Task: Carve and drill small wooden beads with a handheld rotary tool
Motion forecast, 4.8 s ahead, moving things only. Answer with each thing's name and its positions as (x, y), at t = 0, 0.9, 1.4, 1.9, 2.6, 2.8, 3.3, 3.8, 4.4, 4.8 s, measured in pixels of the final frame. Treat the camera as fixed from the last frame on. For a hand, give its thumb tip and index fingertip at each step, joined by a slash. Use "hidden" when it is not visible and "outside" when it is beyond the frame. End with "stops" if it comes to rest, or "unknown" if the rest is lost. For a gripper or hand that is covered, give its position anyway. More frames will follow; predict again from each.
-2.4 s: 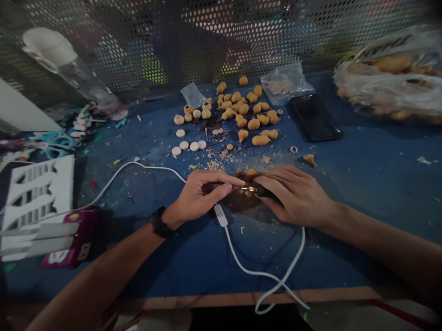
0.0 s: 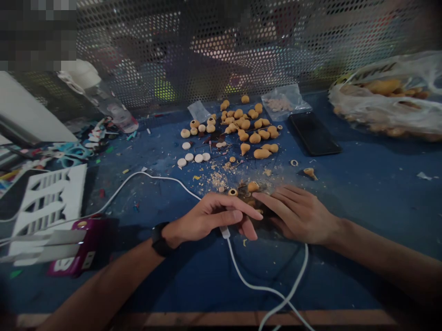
left hand: (248, 214)/(264, 221) (245, 211)/(261, 217) (248, 216)/(259, 224) (245, 210)/(258, 214) (246, 208)/(256, 217) (243, 209)/(255, 215) (247, 210)/(255, 220) (244, 210)/(255, 216) (250, 213)/(243, 204) (250, 217)/(238, 209)

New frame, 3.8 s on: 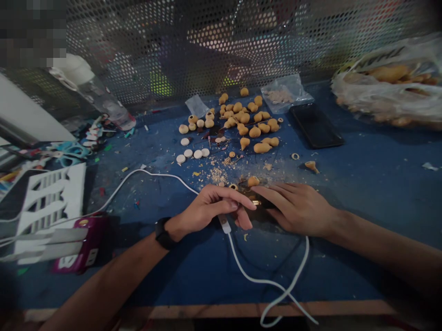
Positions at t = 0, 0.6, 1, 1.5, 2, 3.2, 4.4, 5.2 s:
left hand: (243, 205)/(255, 210) (250, 208)/(243, 199) (250, 212)/(238, 204) (246, 208)/(240, 206) (244, 202)/(252, 201) (245, 200)/(251, 199) (240, 206)/(240, 203) (230, 222)/(223, 219)

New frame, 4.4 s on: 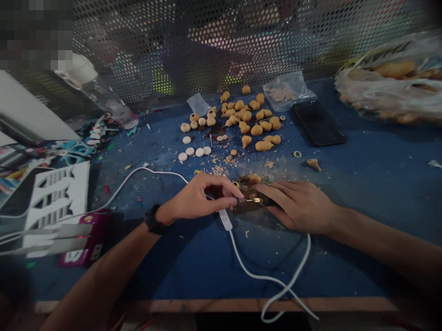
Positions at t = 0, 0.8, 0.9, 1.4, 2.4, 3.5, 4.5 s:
left hand: (241, 203)/(242, 200) (232, 219)/(224, 216) (232, 217)/(225, 213) (233, 218)/(225, 211) (235, 190)/(242, 186) (230, 182)/(233, 176) (231, 182)/(234, 176)
right hand: (269, 199)/(254, 190) (269, 196)/(255, 187) (268, 197)/(255, 188) (268, 197)/(255, 185) (265, 213)/(254, 205) (266, 199)/(267, 195) (268, 199)/(267, 193)

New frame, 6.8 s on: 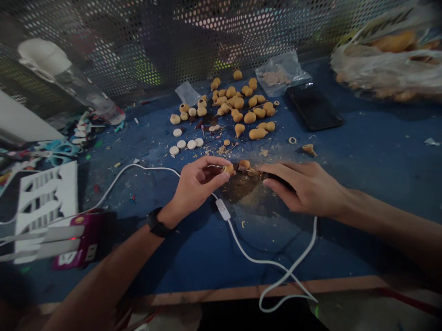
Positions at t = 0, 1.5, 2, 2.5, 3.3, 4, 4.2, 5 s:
black corded rotary tool: (274, 177) (268, 186) (274, 194) stops
hollow tan wooden bead: (229, 169) (232, 174) (239, 183) (243, 190) stops
left hand: (233, 175)/(229, 166) (232, 177)/(235, 170) (237, 185)/(244, 180) (241, 191)/(250, 187) stops
right hand: (266, 181)/(256, 172) (257, 189)/(253, 180) (263, 187)/(266, 186) (272, 187)/(267, 185) (276, 188)/(268, 184) stops

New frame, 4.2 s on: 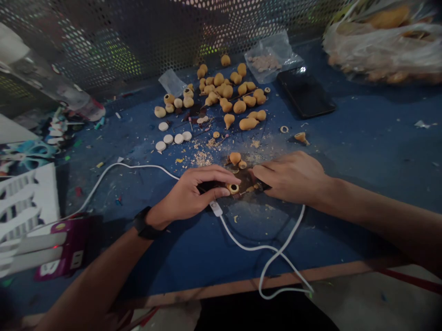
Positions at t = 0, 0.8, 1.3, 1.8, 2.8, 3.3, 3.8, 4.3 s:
left hand: (233, 189)/(243, 186) (233, 189)/(241, 185) (232, 186)/(232, 183) (235, 192)/(235, 187) stops

